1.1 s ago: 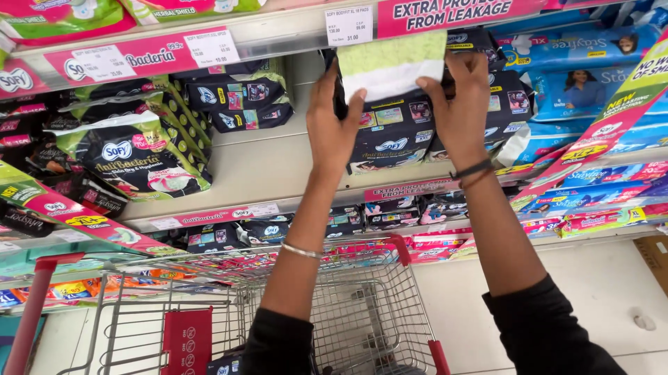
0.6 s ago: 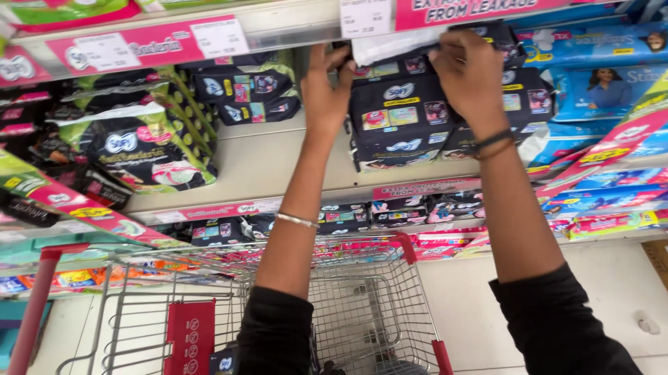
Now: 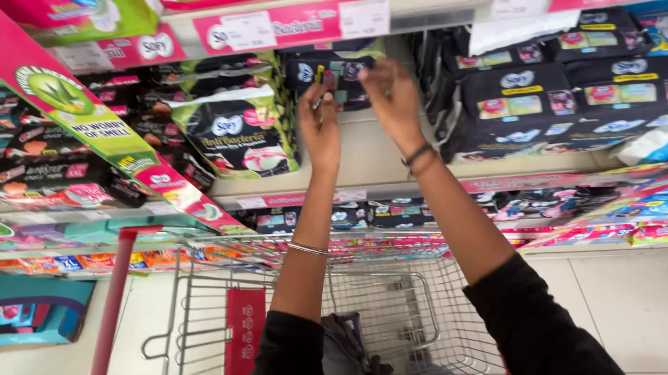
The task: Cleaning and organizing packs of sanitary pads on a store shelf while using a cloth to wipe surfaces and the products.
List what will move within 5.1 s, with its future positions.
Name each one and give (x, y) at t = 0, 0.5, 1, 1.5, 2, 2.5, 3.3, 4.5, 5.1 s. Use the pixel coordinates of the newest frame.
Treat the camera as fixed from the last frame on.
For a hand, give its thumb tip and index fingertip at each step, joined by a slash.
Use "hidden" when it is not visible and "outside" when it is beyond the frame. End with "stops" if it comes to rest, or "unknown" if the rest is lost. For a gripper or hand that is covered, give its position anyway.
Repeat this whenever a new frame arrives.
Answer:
navy and green Sofy night pad pack: (332, 52) (360, 55) (359, 115) (320, 232) (352, 243) (359, 186) (358, 155) (342, 132) (348, 148)
left hand: (327, 96)/(323, 85) (351, 114)/(347, 106) (343, 162)/(299, 162) (269, 287)/(281, 258) (261, 257)/(268, 242) (304, 240)/(279, 201) (270, 159)/(225, 129) (355, 178)/(343, 150) (356, 180)/(342, 150)
right hand: (363, 73)/(375, 62) (416, 52)/(412, 47) (407, 192)/(402, 180) (429, 222)/(426, 182) (436, 243)/(431, 207) (454, 195)/(441, 174) (390, 188)/(432, 167) (359, 31)/(373, 53) (374, 52)/(370, 51)

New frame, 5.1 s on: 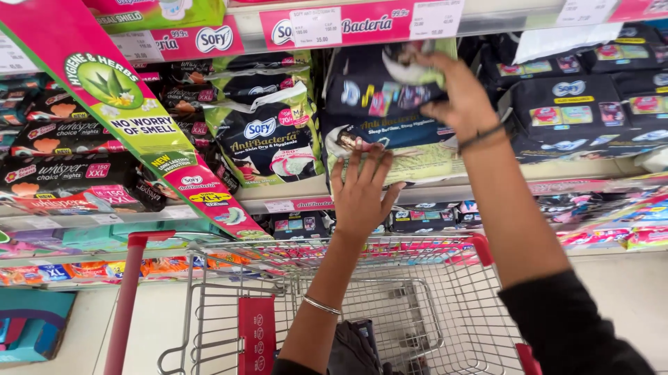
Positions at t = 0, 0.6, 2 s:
navy and green Sofy night pad pack: (402, 149) (490, 150) (490, 150)
navy and green Sofy night pad pack: (386, 83) (400, 160) (332, 264)
left hand: (402, 182)/(387, 151) (337, 254)/(307, 223) (288, 336)/(279, 276)
right hand: (423, 54)/(415, 53) (436, 239)/(433, 201) (410, 25)/(400, 40)

